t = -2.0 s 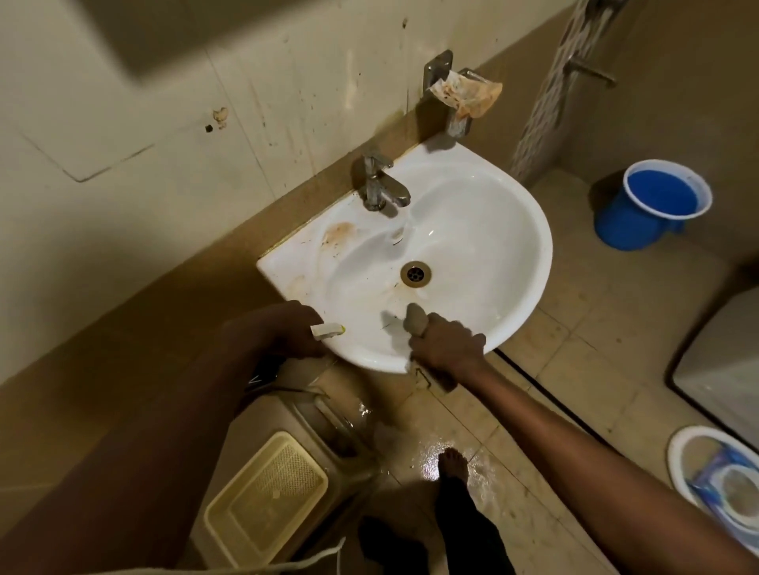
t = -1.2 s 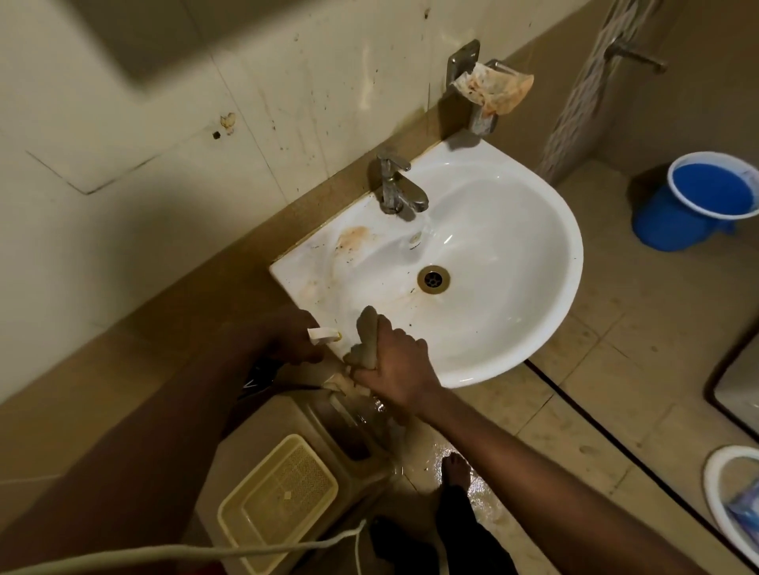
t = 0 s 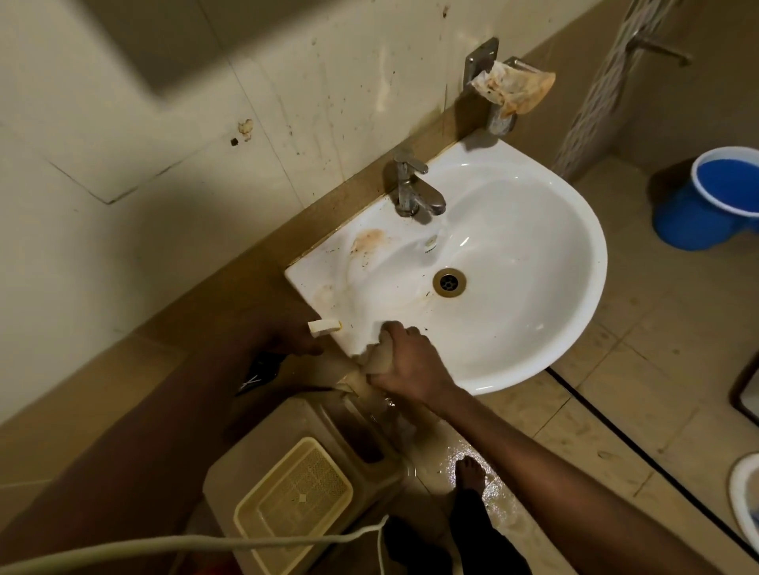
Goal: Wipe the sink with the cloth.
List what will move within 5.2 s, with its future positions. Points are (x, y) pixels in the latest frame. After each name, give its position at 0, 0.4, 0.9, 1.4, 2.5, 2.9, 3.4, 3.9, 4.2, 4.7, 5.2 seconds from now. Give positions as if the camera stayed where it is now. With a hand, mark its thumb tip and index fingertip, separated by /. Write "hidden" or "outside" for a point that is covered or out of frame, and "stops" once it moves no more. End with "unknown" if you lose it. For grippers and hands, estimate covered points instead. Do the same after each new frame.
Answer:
black spray bottle with white trigger head: (268, 362) (264, 347) (254, 328) (245, 297) (255, 273) (261, 266) (275, 252) (286, 250) (318, 239) (295, 253) (294, 253)
brown cleaning cloth: (372, 358) (364, 350) (336, 318) (314, 291) (311, 283) (340, 252) (344, 254) (351, 247) (352, 244) (375, 213) (399, 215)
left hand: (319, 347)/(316, 330) (315, 323)/(305, 319) (308, 302)/(291, 306) (304, 271)/(295, 277) (327, 253)/(303, 262) (334, 250)/(308, 258) (351, 236)/(323, 243) (353, 237)/(334, 238) (374, 223)/(360, 223) (362, 234)/(344, 222) (365, 235)/(351, 221)
right hand: (361, 374)/(381, 331) (346, 349)/(377, 327) (325, 329)/(353, 294) (307, 292)/(334, 277) (303, 301)/(337, 277) (324, 257)/(346, 246) (329, 262)/(354, 249) (340, 258)/(360, 243) (330, 258)/(359, 236) (378, 219)/(384, 213) (405, 230)/(415, 218)

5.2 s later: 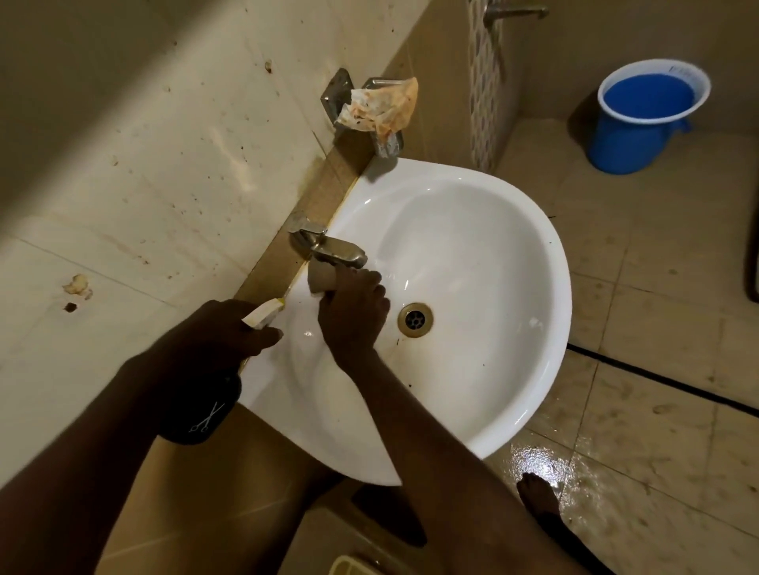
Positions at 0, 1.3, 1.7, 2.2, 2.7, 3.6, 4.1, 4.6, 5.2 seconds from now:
black spray bottle with white trigger head: (211, 388) (232, 392) (202, 364) (214, 382) (255, 424) (267, 399) (289, 388) (281, 384) (300, 378)
brown cleaning cloth: (325, 280) (328, 429) (296, 333) (315, 314) (387, 446) (365, 433) (394, 427) (389, 424) (377, 436)
left hand: (286, 328)/(268, 316) (297, 363)/(283, 354) (266, 312)/(246, 309) (296, 333)/(280, 336) (319, 407)/(311, 391) (329, 378)/(322, 362) (345, 373)/(333, 358) (338, 370)/(325, 356) (355, 366)/(345, 345)
right hand: (338, 292)/(344, 275) (335, 438)/(325, 392) (296, 350)/(296, 334) (301, 328)/(308, 322) (379, 465)/(381, 421) (357, 443)/(363, 412) (383, 427)/(393, 409) (401, 431)/(382, 398) (382, 447)/(381, 420)

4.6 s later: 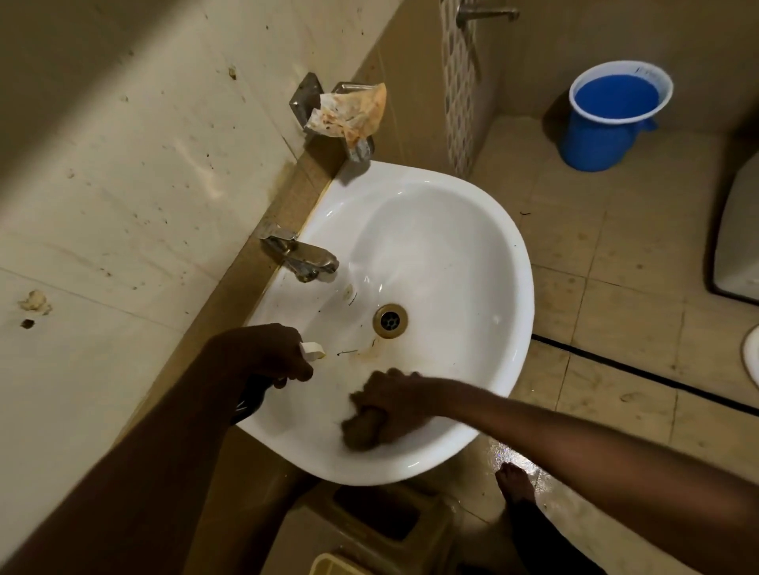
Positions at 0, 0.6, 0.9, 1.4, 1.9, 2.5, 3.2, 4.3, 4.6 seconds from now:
black spray bottle with white trigger head: (254, 391) (274, 384) (257, 368) (240, 362) (254, 361) (261, 356) (258, 364) (268, 355) (268, 355)
brown cleaning cloth: (364, 426) (352, 438) (331, 321) (318, 318) (312, 336) (358, 288) (315, 340) (328, 332) (335, 310)
left hand: (311, 375)/(299, 361) (328, 371)/(319, 349) (314, 340)/(299, 333) (305, 319)/(288, 319) (317, 324)/(298, 322) (324, 318)/(308, 315) (319, 314)/(294, 320) (322, 312)/(306, 299) (322, 309)/(303, 301)
right hand: (375, 432)/(357, 400) (356, 448)/(355, 421) (316, 329)/(330, 324) (308, 308)/(325, 305) (299, 337)/(321, 337) (351, 283)/(353, 291) (306, 343)/(321, 331) (314, 333)/(325, 327) (319, 314)/(329, 305)

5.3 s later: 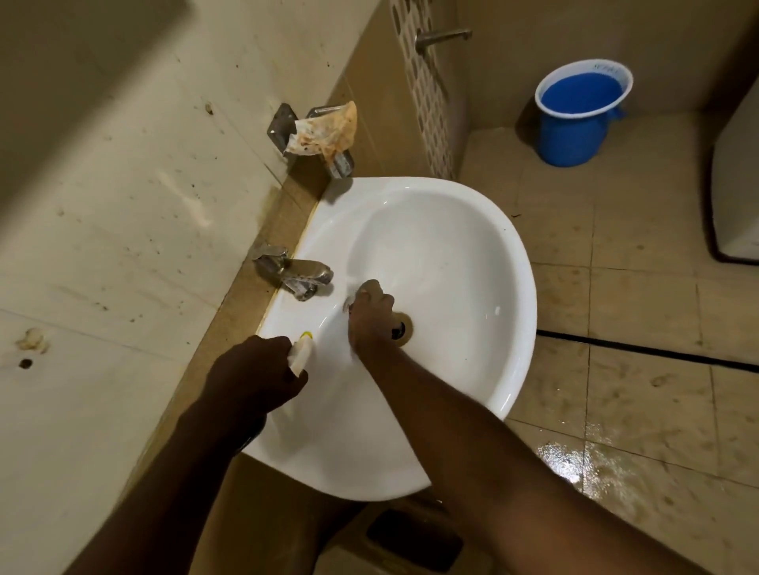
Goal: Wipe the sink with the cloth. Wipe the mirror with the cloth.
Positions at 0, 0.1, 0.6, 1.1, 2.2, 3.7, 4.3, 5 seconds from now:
black spray bottle with white trigger head: (257, 417) (267, 421) (266, 405) (306, 419) (419, 332) outside hidden hidden
brown cleaning cloth: (370, 294) (371, 291) (394, 326) (417, 280) (381, 289) outside outside hidden
left hand: (304, 360)/(287, 348) (311, 364)/(295, 348) (347, 348)/(325, 357) (362, 386)/(350, 369) (377, 279)/(385, 293) outside unknown
right hand: (360, 310)/(367, 298) (364, 305)/(367, 295) (376, 345)/(372, 358) (423, 345)/(418, 335) (406, 310)/(378, 274) outside unknown

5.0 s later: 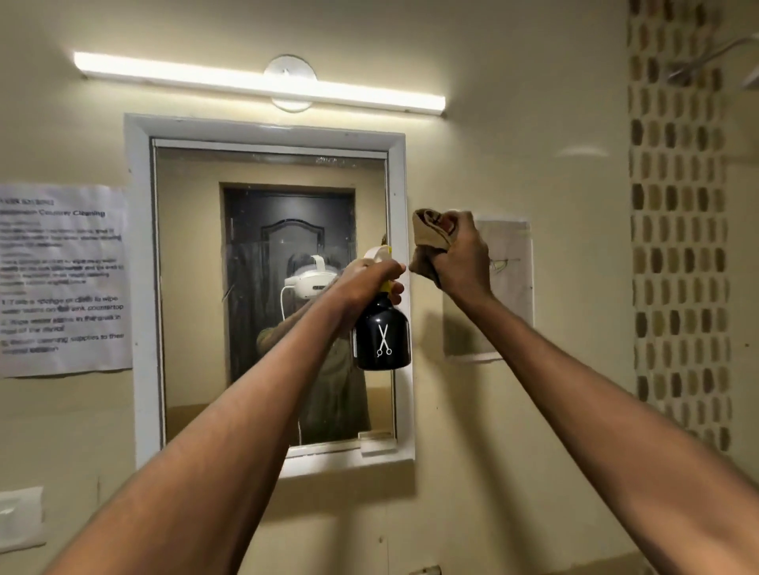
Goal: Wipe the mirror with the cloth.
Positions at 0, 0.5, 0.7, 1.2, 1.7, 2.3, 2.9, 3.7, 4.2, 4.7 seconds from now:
black spray bottle with white trigger head: (381, 322) (386, 226) (390, 223) (383, 240) (386, 255) (384, 276) (381, 292) (384, 322) (395, 332) (399, 350)
brown cleaning cloth: (431, 242) (423, 139) (415, 134) (406, 132) (398, 161) (392, 141) (392, 158) (393, 184) (392, 193) (394, 200)
left hand: (407, 267)/(403, 274) (411, 173)/(406, 176) (415, 174)/(410, 178) (404, 192)/(401, 196) (411, 207)/(407, 205) (403, 225)/(400, 232) (410, 240)/(408, 243) (412, 268)/(407, 271) (417, 280)/(414, 282) (422, 292)/(418, 299)
right hand: (427, 250)/(441, 220) (433, 149)/(426, 112) (430, 137)/(421, 100) (415, 135)/(406, 109) (406, 160)/(395, 134) (405, 136)/(387, 117) (396, 151)/(391, 134) (393, 175)/(390, 158) (399, 190)/(394, 169) (401, 194)/(395, 174)

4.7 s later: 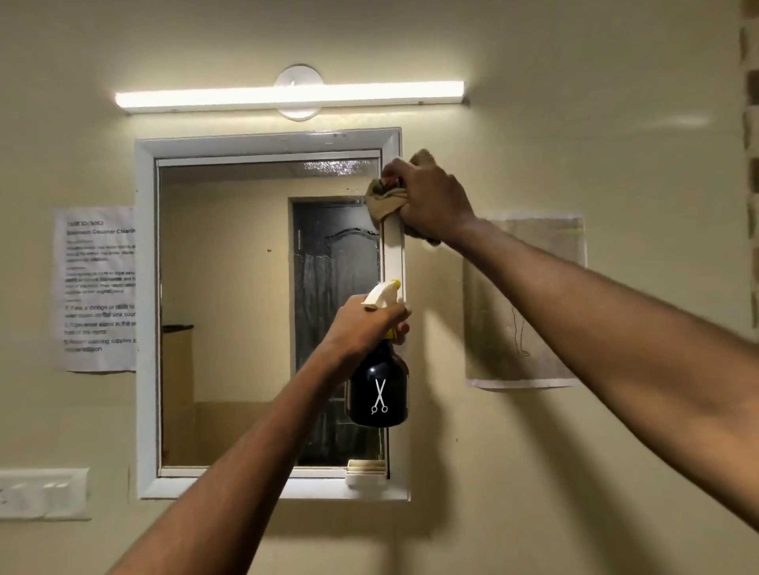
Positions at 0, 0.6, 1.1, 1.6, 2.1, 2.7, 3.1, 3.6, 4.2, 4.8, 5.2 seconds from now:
black spray bottle with white trigger head: (377, 372) (375, 382) (369, 414) (370, 433) (376, 462) (379, 471) (370, 515) (380, 552) outside outside outside
brown cleaning cloth: (387, 200) (389, 234) (390, 233) (393, 296) (396, 336) (391, 321) (389, 303) (392, 332) (391, 352) (397, 392) (409, 514)
left hand: (406, 306)/(406, 314) (400, 315)/(398, 325) (401, 348)/(392, 347) (401, 362)/(400, 375) (405, 391)/(405, 402) (405, 400)/(402, 412) (397, 436)/(396, 447) (413, 473)/(407, 479) (404, 492)/(395, 497) (401, 527)/(391, 533) (381, 558)/(371, 563)
right hand: (392, 193)/(387, 172) (395, 228)/(391, 209) (392, 224)/(389, 205) (398, 295)/(391, 270) (403, 338)/(391, 314) (400, 325)/(393, 301) (393, 298)/(391, 274) (397, 330)/(392, 306) (395, 357)/(393, 332) (401, 400)/(396, 369) (415, 505)/(402, 491)

